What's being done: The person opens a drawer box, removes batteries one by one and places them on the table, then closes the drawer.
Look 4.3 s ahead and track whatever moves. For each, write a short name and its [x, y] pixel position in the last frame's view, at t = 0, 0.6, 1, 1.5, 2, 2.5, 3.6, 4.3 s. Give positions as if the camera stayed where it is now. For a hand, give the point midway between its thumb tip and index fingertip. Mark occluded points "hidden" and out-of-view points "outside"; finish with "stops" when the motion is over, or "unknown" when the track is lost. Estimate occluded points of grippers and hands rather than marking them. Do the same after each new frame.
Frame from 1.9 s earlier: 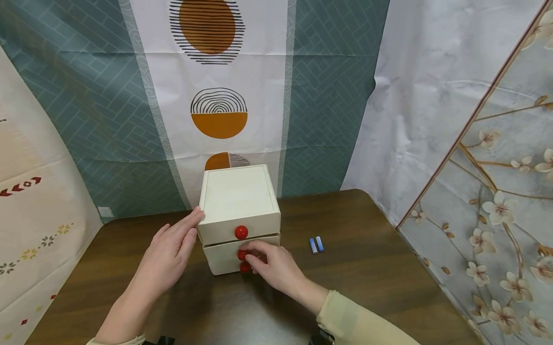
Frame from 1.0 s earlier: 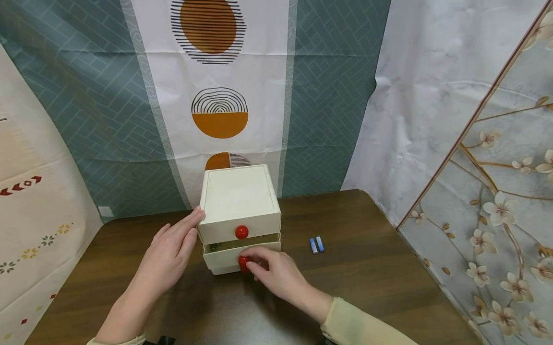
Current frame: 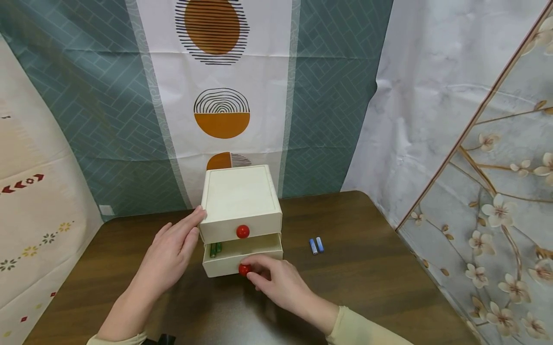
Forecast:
cream drawer with red knob: [242, 256] [242, 258] [243, 260] [243, 263] [244, 265] [244, 268] [244, 273] [245, 278]
right hand: [240, 271] [240, 279] [241, 282] [242, 287] [242, 292] [242, 297] [245, 308] [246, 318]

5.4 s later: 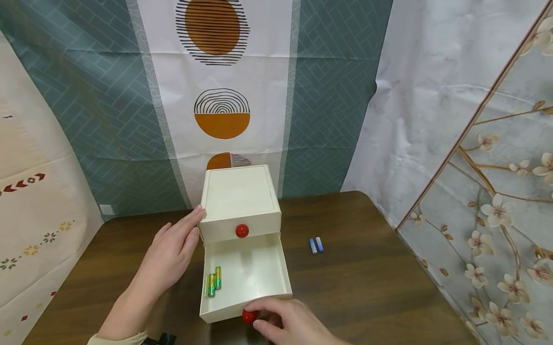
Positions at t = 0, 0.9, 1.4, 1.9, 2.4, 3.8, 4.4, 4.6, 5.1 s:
cream drawer with red knob: [245, 279] [249, 264] stops
left hand: [200, 220] [205, 210] stops
right hand: [247, 321] [250, 300] [246, 306] [254, 303] [249, 267] [227, 265] [228, 267] [226, 268] [223, 267]

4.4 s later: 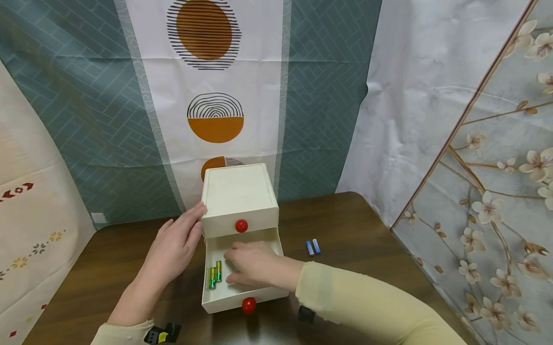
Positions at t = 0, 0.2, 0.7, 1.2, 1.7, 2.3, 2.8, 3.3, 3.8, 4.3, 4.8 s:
green and gold battery: [219, 271] [219, 271] [219, 271] [219, 271] [219, 271] [218, 272] [221, 273] [224, 270] [230, 268] [238, 266] [247, 262]
right hand: [225, 273] [223, 273] [220, 273] [217, 275] [216, 275] [217, 275] [221, 276] [223, 274] [227, 270] [235, 268] [243, 265]

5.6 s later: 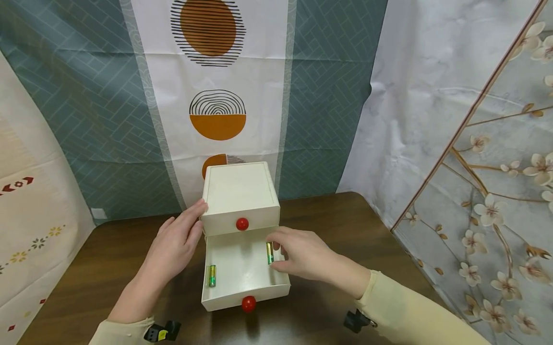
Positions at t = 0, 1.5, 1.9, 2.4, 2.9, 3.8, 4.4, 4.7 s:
green and gold battery: [270, 253] [309, 256] [312, 259] [318, 267] [318, 273] stops
right hand: [268, 257] [307, 258] [311, 261] [315, 269] [316, 274] stops

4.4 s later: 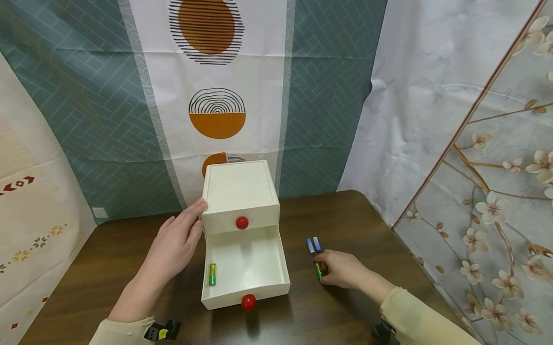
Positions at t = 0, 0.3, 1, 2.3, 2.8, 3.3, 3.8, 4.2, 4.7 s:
right hand: [316, 274] [316, 274] [311, 255] [265, 256] [249, 260] [238, 265] [226, 269] [221, 272] [215, 273]

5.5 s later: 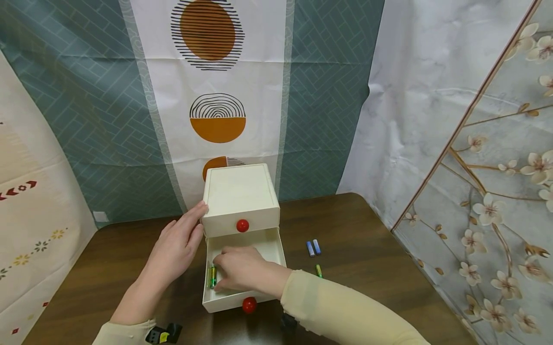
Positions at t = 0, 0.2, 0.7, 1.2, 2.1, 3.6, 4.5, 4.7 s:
green and gold battery: [213, 277] [214, 277] [213, 276] [214, 276] [218, 274] [236, 268] [256, 260] [260, 257]
right hand: [212, 281] [211, 283] [210, 283] [210, 284] [218, 281] [233, 272] [254, 263] [259, 260]

